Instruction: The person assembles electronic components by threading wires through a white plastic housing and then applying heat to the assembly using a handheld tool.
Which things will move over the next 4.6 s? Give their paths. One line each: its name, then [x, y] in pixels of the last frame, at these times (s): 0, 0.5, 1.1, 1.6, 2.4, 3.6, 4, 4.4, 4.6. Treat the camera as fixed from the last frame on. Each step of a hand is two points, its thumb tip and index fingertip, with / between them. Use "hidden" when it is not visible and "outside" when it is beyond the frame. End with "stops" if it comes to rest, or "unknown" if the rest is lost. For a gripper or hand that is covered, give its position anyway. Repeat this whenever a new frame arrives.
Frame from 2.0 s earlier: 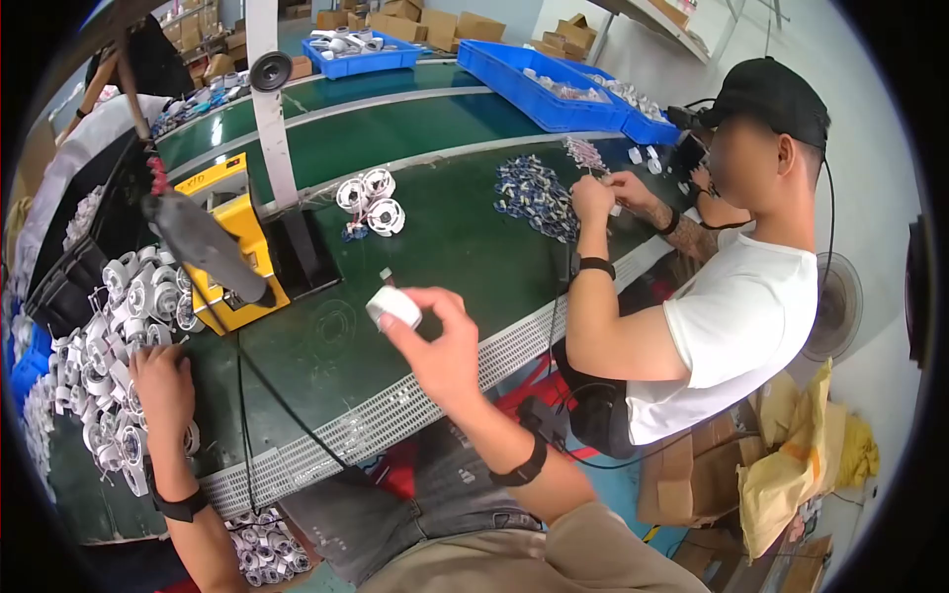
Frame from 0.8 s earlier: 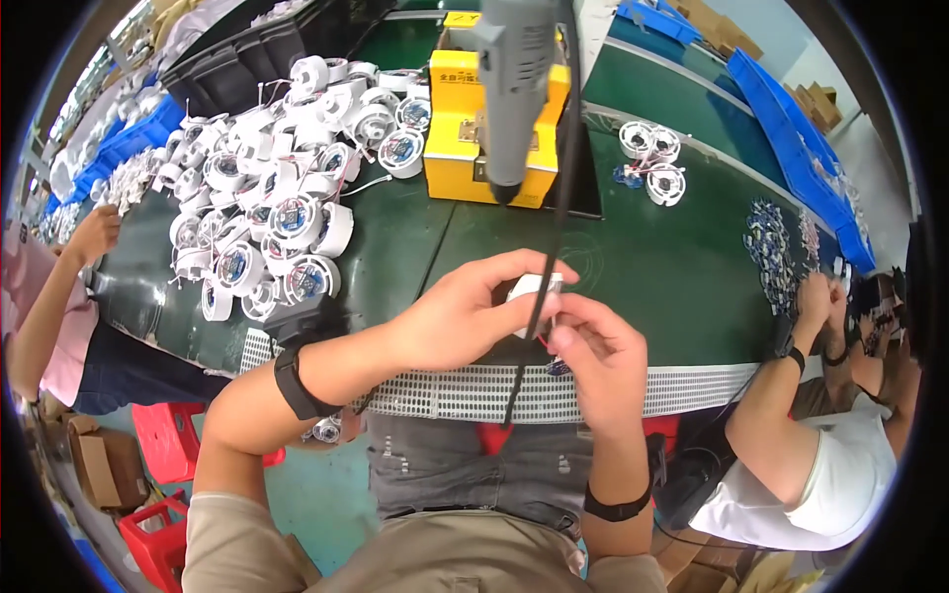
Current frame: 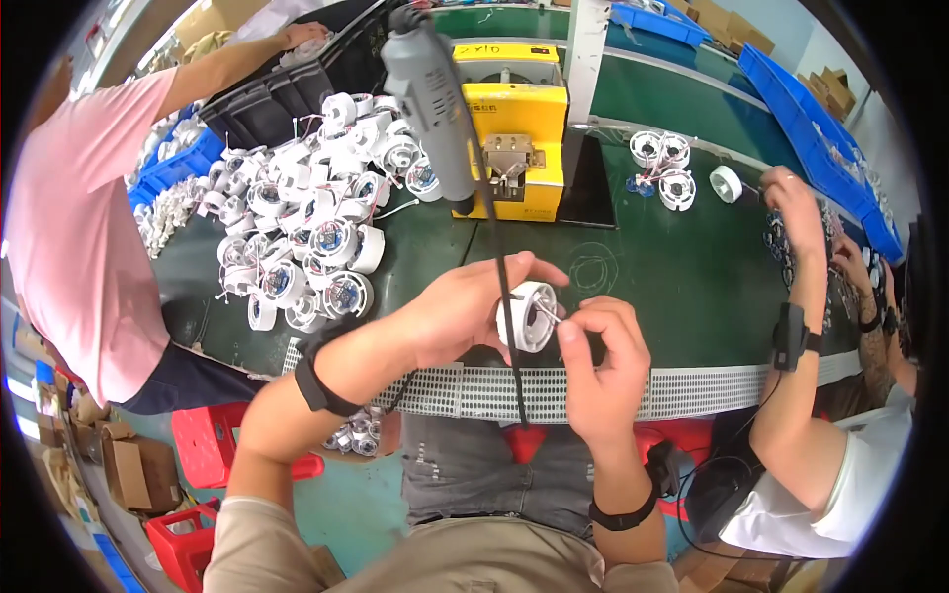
gray electric screwdriver: [432, 111] [432, 111] [432, 111] [432, 111] [432, 111] [563, 58] [593, 106] [578, 137] [579, 138]
round white wired housing: [528, 316] [529, 323] [528, 297] [528, 288] [535, 300] [519, 271] [513, 264] stops
left hand: [529, 251]/[561, 292] [526, 253]/[560, 291] [521, 238]/[560, 265] [512, 239]/[556, 244] [523, 253]/[564, 231] [520, 264]/[527, 251] [511, 257]/[515, 244] stops
right hand: [574, 325]/[578, 325] [539, 343]/[548, 339] [577, 319]/[584, 299] [559, 314]/[552, 277] [543, 312]/[561, 267] [539, 65]/[561, 47] [564, 127]/[569, 95] [546, 160]/[553, 127] [540, 163]/[545, 131]

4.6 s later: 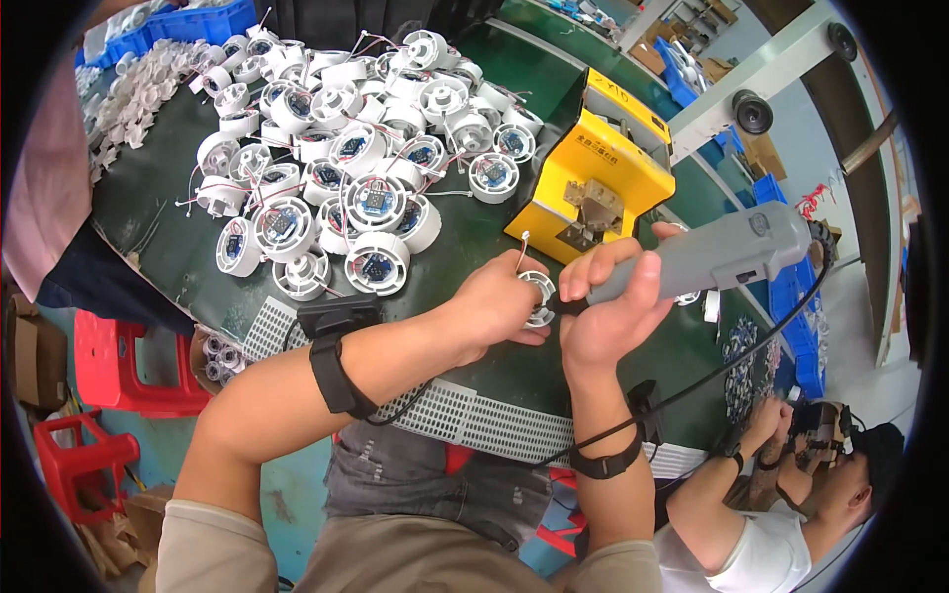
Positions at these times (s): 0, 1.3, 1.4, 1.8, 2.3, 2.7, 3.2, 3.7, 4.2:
gray electric screwdriver: [704, 258] [662, 218] stops
round white wired housing: [712, 305] [703, 305] [687, 335] [596, 367] [581, 366] [567, 344] [568, 354] [589, 342] [596, 350]
left hand: [538, 287]/[542, 278] [538, 315]/[532, 304] [549, 342]/[547, 325] [605, 356]/[602, 349] [576, 396]/[599, 361] [578, 296]/[582, 337] [582, 309]/[592, 324] [584, 313]/[609, 309] [597, 323]/[628, 291]
right hand: [656, 253]/[658, 217] [679, 310]/[701, 303] [660, 332]/[688, 314] [570, 383]/[628, 324] [600, 366]/[594, 353] [593, 373]/[583, 380] [572, 355]/[577, 353] [602, 355]/[605, 324] [579, 348]/[598, 320]

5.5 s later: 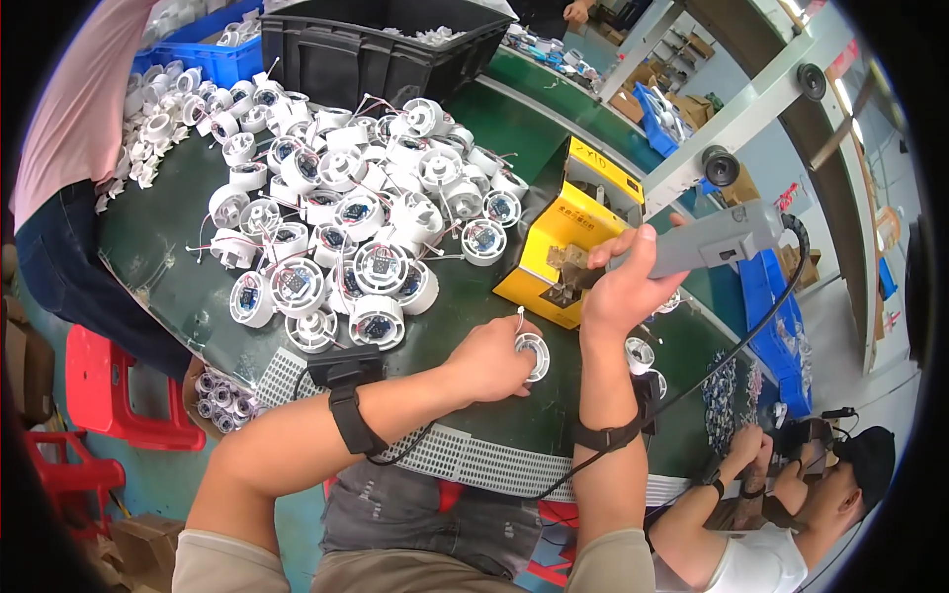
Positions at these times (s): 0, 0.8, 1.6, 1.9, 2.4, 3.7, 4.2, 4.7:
gray electric screwdriver: [700, 243] [701, 248] [695, 308] [679, 313] [639, 302] [612, 253] stops
round white wired housing: [651, 384] [651, 384] [651, 384] [651, 384] [651, 384] [543, 409] [527, 384] [536, 372]
left hand: [532, 358]/[534, 345] [534, 356]/[533, 343] [531, 348]/[531, 336] [531, 348]/[532, 339] [520, 336]/[522, 320] [558, 400]/[577, 395] [548, 346]/[553, 378] [551, 346]/[566, 353]
right hand: [651, 229]/[671, 214] [656, 229]/[674, 214] [642, 293]/[665, 263] [623, 309]/[642, 277] [585, 318]/[609, 281] [591, 408]/[579, 409] [549, 402]/[554, 410] [568, 387]/[578, 379]

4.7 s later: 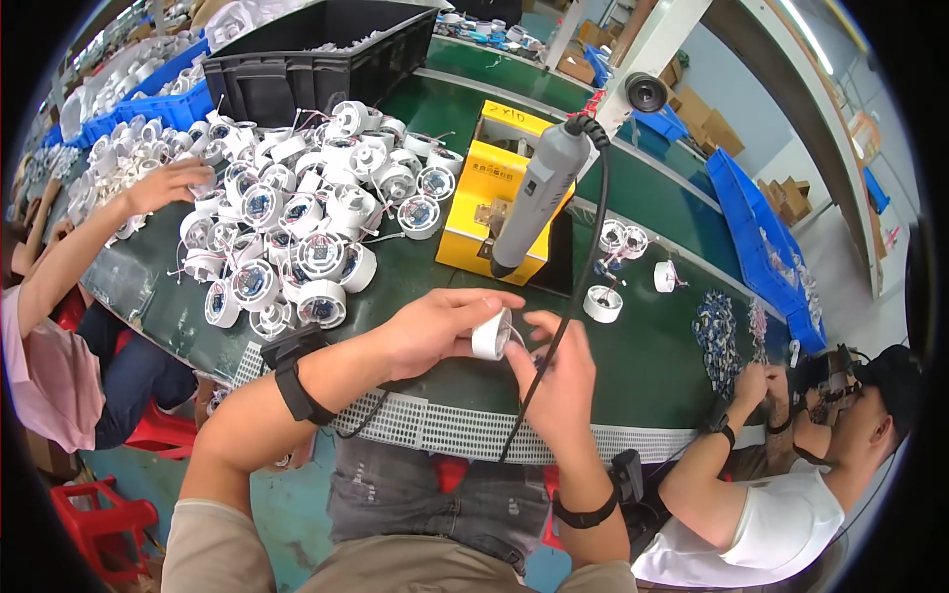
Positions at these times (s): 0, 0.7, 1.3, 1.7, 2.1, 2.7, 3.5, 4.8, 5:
gray electric screwdriver: [538, 200] [538, 200] [538, 200] [642, 179] [620, 168] [620, 185] [599, 238] [464, 178] [464, 178]
round white wired housing: [494, 334] [503, 337] [492, 339] [486, 320] [489, 318] [486, 314] [484, 314] hidden hidden
round white wired housing: [602, 304] [602, 304] [602, 304] [602, 304] [602, 304] [602, 304] [602, 304] [514, 352] [509, 348]
left hand: [497, 302]/[520, 310] [507, 323]/[537, 297] [498, 336]/[503, 321] [491, 318]/[497, 306] [489, 313]/[496, 302] [487, 309]/[495, 302] [488, 306]/[497, 301] [510, 345]/[538, 328] [509, 329]/[529, 325]
right hand: [524, 343]/[533, 333] [516, 347]/[524, 332] [512, 268]/[549, 232] [581, 166]/[618, 143] [564, 154]/[589, 142] [563, 180]/[585, 158] [524, 249]/[546, 217] [546, 366]/[555, 348] [542, 363]/[541, 365]

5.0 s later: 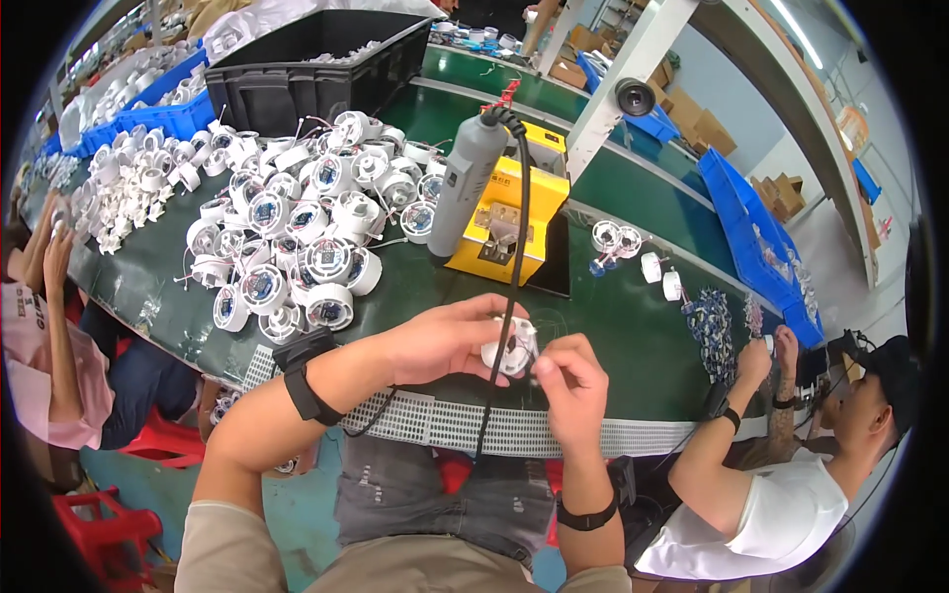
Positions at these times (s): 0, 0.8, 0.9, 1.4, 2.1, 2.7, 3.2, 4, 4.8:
gray electric screwdriver: [466, 185] [466, 185] [466, 185] [466, 185] [466, 185] [600, 166] [588, 175] [556, 234] [561, 205]
round white wired housing: [510, 345] [501, 349] [503, 340] [510, 334] [484, 325] [476, 316] [477, 315] [481, 316] hidden
left hand: [510, 326]/[528, 322] [505, 314]/[526, 321] [504, 310]/[525, 318] [504, 316]/[532, 301] [493, 319]/[501, 309] [483, 306]/[488, 304] [483, 306]/[487, 303] [484, 304]/[489, 301] [376, 235]/[374, 174]
right hand: [542, 358]/[541, 360] [527, 354]/[545, 331] [541, 355]/[556, 332] [524, 340]/[526, 323] [503, 278]/[543, 239] [565, 163]/[597, 142] [549, 186]/[578, 161] [523, 253]/[553, 222] [653, 255]/[672, 262]

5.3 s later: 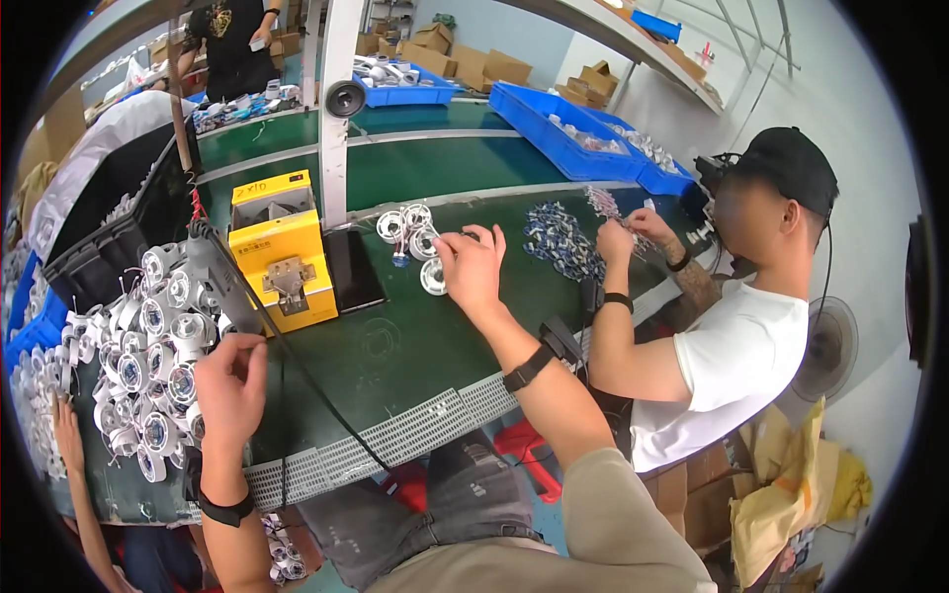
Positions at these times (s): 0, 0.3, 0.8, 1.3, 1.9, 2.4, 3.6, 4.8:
gray electric screwdriver: [225, 285] [225, 285] [225, 285] [225, 285] [225, 285] [225, 285] [228, 233] [234, 301]
round white wired housing: [434, 276] [385, 327] [327, 371] [319, 374] [317, 367] [322, 377] [328, 369] [312, 366]
left hand: [255, 353]/[254, 351] [338, 396]/[338, 356] [303, 343]/[332, 341] [297, 343]/[330, 343] [301, 352]/[318, 332] [304, 368]/[327, 327] [325, 364]/[335, 349] [310, 361]/[315, 343]
right hand: [436, 245]/[440, 242] [378, 283]/[377, 276] [354, 346]/[345, 348] [345, 375]/[353, 381] [361, 365]/[357, 351] [333, 379]/[339, 366] [293, 195]/[309, 162] [299, 278]/[300, 248]

